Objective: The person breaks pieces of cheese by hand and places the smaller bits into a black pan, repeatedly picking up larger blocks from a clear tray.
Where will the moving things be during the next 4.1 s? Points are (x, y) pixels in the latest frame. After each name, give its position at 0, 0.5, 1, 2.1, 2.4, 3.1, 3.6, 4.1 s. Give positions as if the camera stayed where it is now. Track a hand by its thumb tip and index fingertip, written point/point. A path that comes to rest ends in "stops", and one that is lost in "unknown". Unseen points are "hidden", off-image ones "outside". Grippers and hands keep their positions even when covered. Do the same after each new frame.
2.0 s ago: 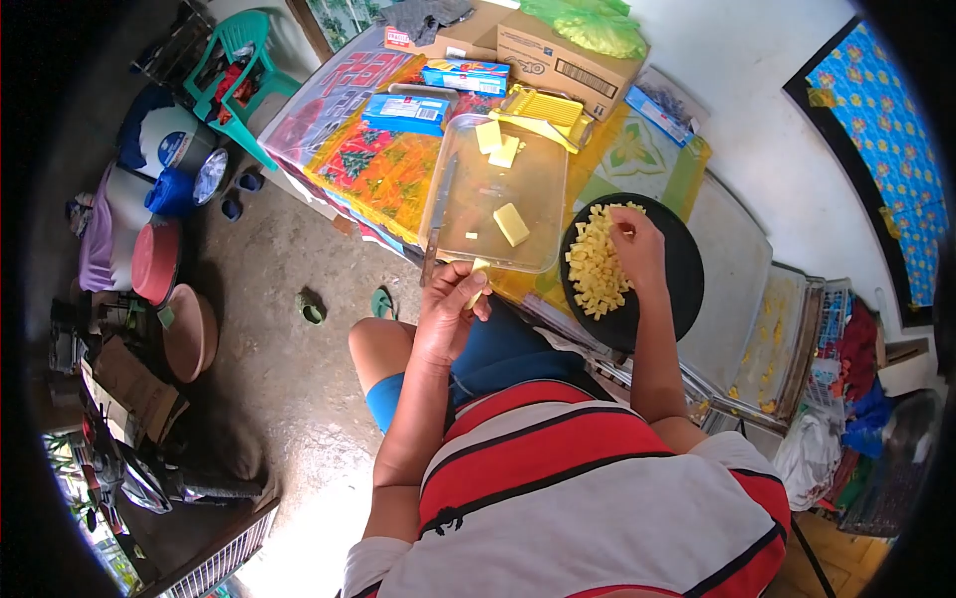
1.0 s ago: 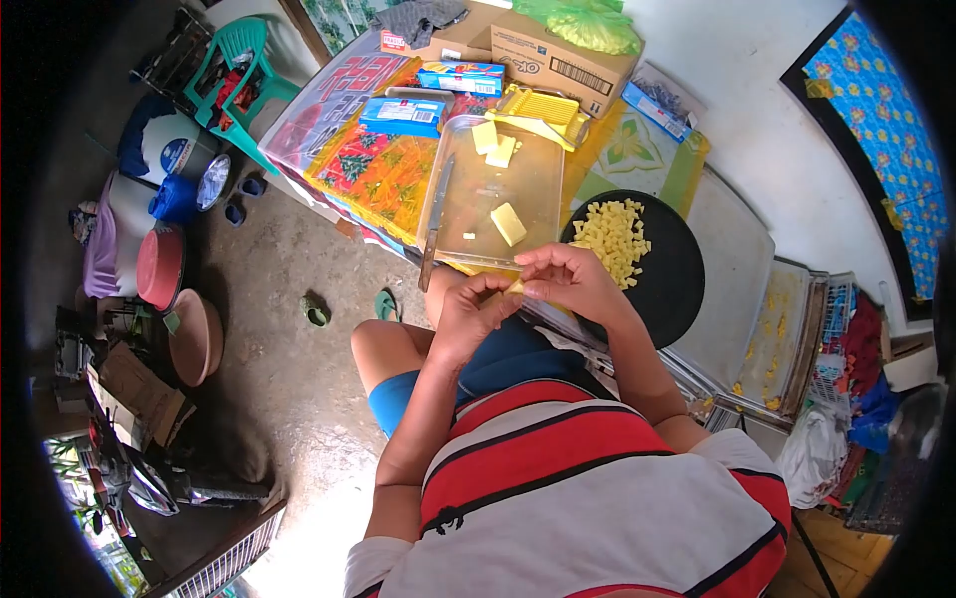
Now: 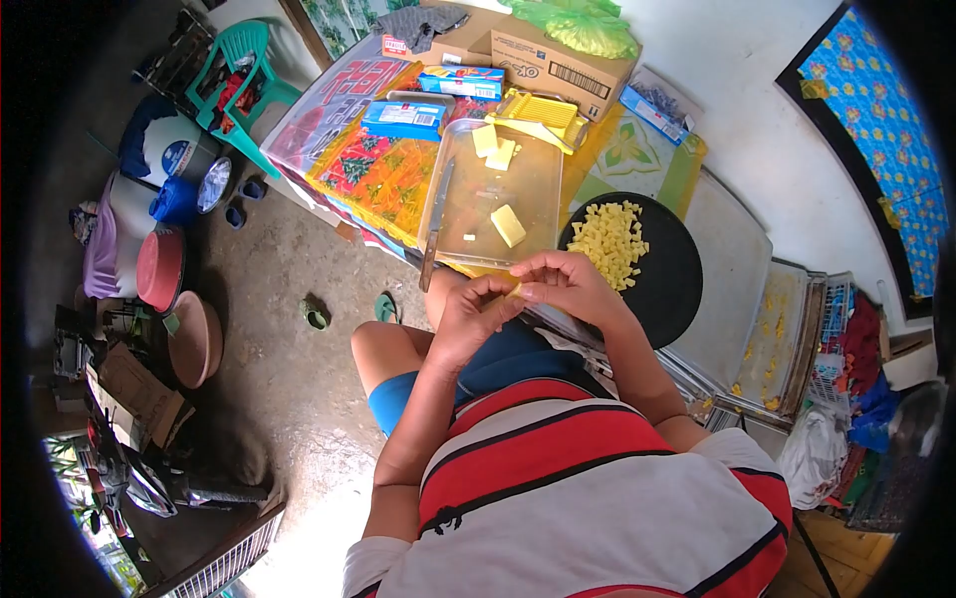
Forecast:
pre-cut cheese slice: (515, 289) (503, 279) (493, 283) (501, 294) (505, 296) (499, 275) (494, 276) (491, 278)
small cheese cube: hidden (547, 261) (612, 224) hidden hidden hidden hidden hidden
left hand: (519, 301)/(520, 291) (503, 286)/(508, 281) (496, 283)/(498, 276) (503, 269)/(506, 270) (514, 271)/(517, 265) (521, 275)/(520, 273) (514, 276)/(511, 274) (505, 279)/(504, 276)
right hand: (528, 292)/(514, 274) (558, 258)/(542, 247) (621, 224)/(614, 212) (533, 275)/(524, 262) (533, 272)/(524, 259) (531, 274)/(524, 260) (539, 266)/(537, 252) (636, 228)/(636, 220)

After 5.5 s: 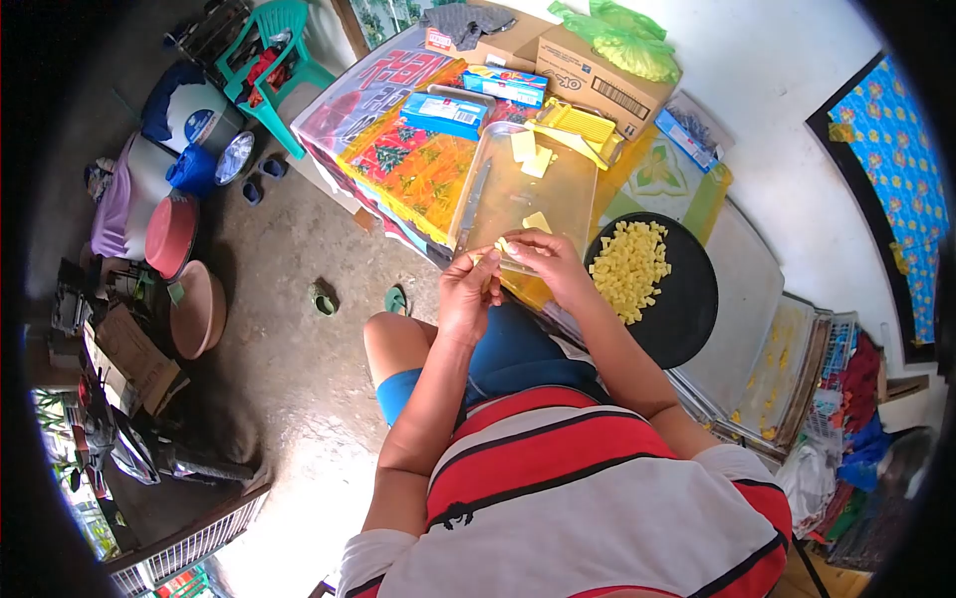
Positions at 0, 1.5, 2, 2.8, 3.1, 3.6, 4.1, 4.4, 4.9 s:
pre-cut cheese slice: (476, 257) (505, 281) (519, 289) (524, 298) (519, 301) (514, 298) hidden hidden hidden
small cheese bit: (502, 244) (559, 242) hidden hidden hidden hidden hidden hidden hidden
left hand: (492, 253)/(494, 252) (499, 257)/(516, 265) (520, 273)/(524, 260) (531, 280)/(538, 276) (527, 280)/(536, 273) (518, 274)/(523, 272) (529, 276)/(534, 277) stops
right hand: (512, 248)/(504, 243) (566, 251)/(561, 243) (670, 249)/(671, 239) (547, 285)/(535, 269) (549, 279)/(534, 266) (559, 271)/(542, 261) (548, 284)/(540, 266) stops

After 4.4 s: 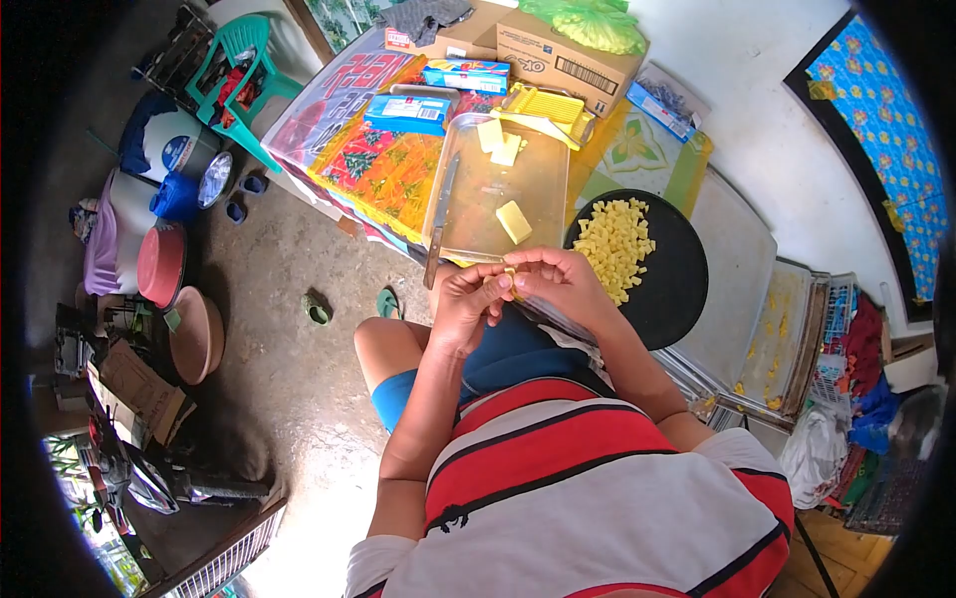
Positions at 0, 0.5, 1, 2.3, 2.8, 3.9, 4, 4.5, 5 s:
pre-cut cheese slice: hidden hidden hidden (490, 280) (499, 270) (494, 281) (493, 283) (480, 282) (468, 281)
small cheese cube: (509, 269) (508, 268) (508, 266) (514, 274) (525, 260) (512, 256) (512, 255) (510, 250) (508, 245)
left hand: (503, 277)/(507, 271) (501, 273)/(506, 268) (499, 270)/(503, 265) (515, 282)/(510, 273) (523, 269)/(519, 264) (503, 255)/(508, 262) (502, 257)/(506, 264) (490, 255)/(494, 263) (472, 253)/(480, 260)
right hand: (522, 279)/(508, 262) (520, 280)/(506, 261) (517, 278)/(508, 258) (523, 271)/(515, 274) (531, 255)/(523, 257) (522, 256)/(512, 246) (518, 258)/(511, 248) (507, 257)/(498, 248) (517, 245)/(508, 236)

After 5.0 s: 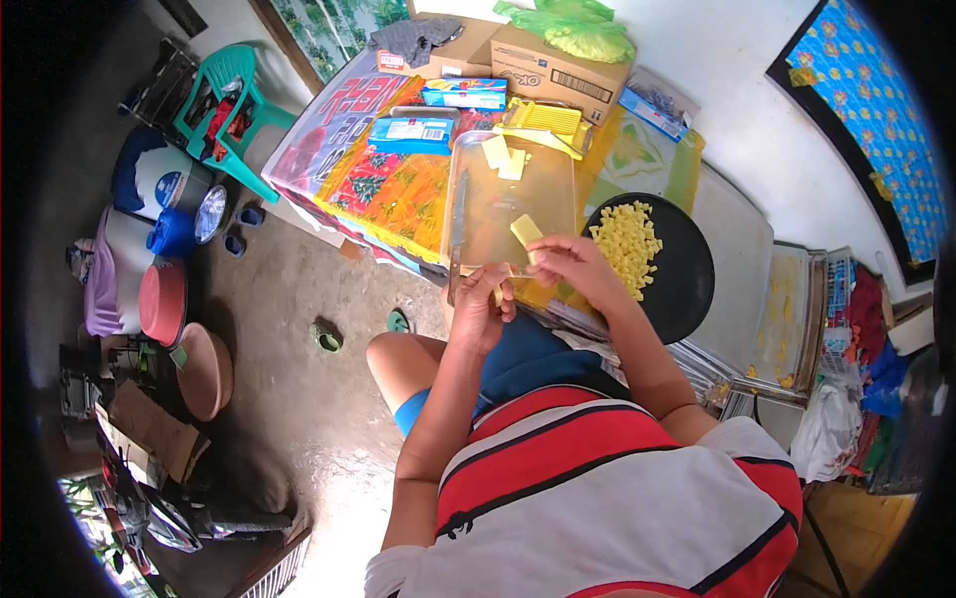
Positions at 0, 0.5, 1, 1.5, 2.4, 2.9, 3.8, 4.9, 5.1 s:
pre-cut cheese slice: (499, 295) (500, 297) (510, 288) (509, 285) (512, 271) (510, 263) (500, 274) hidden hidden
small cheese cube: hidden hidden hidden hidden (512, 248) (533, 236) (527, 251) (519, 254) (518, 254)
left hand: (501, 268)/(509, 273) (499, 271)/(507, 273) (504, 263)/(515, 266) (499, 258)/(515, 259) (496, 245)/(513, 244) (496, 240)/(509, 240) (492, 248)/(506, 247) (504, 256)/(514, 252) (505, 260)/(510, 255)
right hand: (543, 256)/(532, 249) (652, 222)/(650, 213) (522, 274)/(521, 249) (518, 274)/(522, 250) (514, 263)/(522, 227) (535, 244)/(539, 216) (535, 254)/(528, 234) (524, 264)/(516, 245) (525, 264)/(517, 246)

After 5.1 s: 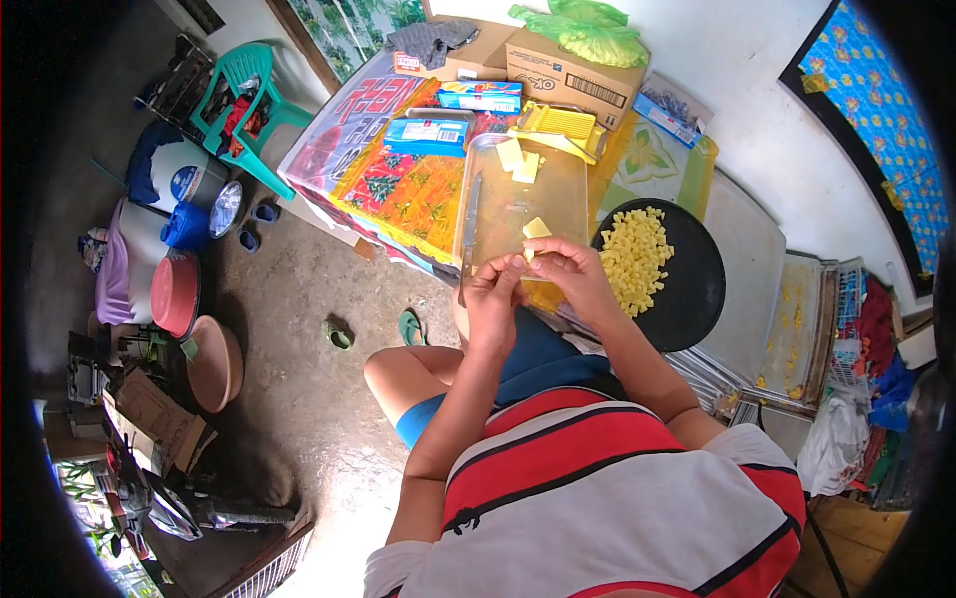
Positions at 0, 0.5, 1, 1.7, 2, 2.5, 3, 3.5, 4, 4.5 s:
small cheese cube: (529, 256) (527, 259) (522, 264) (518, 268) (521, 271) (524, 266) (525, 264) (523, 269) stops
left hand: (516, 262)/(521, 257) (517, 269)/(519, 263) (515, 273)/(515, 265) (515, 279)/(516, 272) (514, 280)/(517, 274) (511, 276)/(515, 272) (517, 278)/(519, 270) (520, 280)/(518, 272) (519, 285)/(520, 281) (521, 283)/(523, 280)
right hand: (535, 266)/(527, 248) (535, 270)/(526, 250) (531, 274)/(523, 255) (528, 280)/(519, 264) (530, 280)/(521, 265) (531, 276)/(525, 250) (533, 273)/(525, 258) (534, 279)/(526, 264) stops

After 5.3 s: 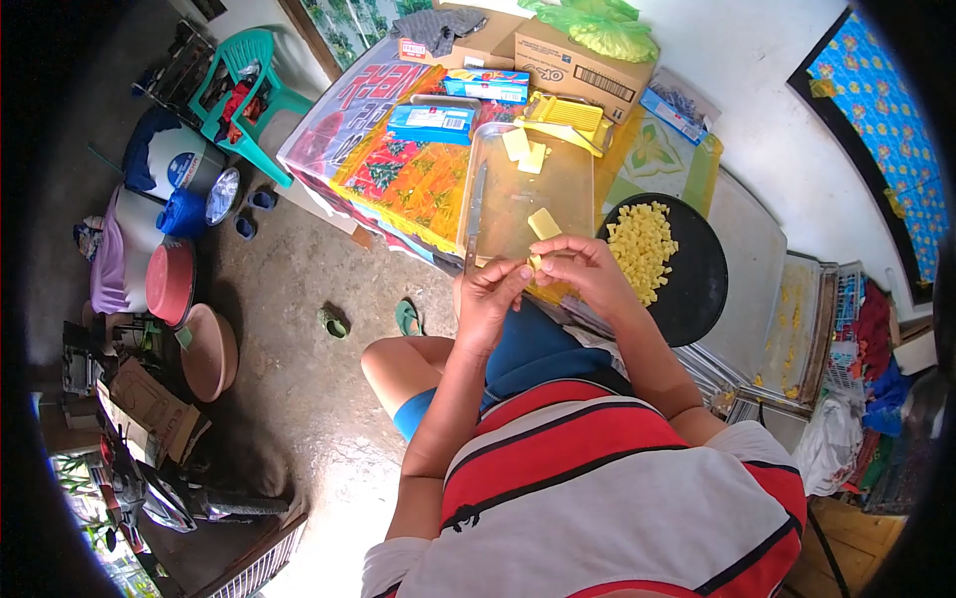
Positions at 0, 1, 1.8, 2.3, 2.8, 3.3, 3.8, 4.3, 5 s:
small cheese cube: hidden hidden hidden (541, 263) (568, 240) hidden hidden hidden hidden
left hand: (525, 271)/(532, 267) (502, 264)/(516, 264) (504, 266)/(512, 264) (500, 262)/(512, 262) (509, 263)/(519, 263) (505, 262)/(515, 262) (499, 266)/(506, 260) (500, 265)/(509, 259) (504, 264)/(520, 267)
right hand: (546, 265)/(534, 252) (633, 222)/(634, 205) (530, 290)/(539, 278) (547, 270)/(537, 255) (577, 249)/(572, 237) (647, 225)/(648, 214) (529, 293)/(526, 277) (533, 285)/(531, 270) (668, 233)/(669, 226)

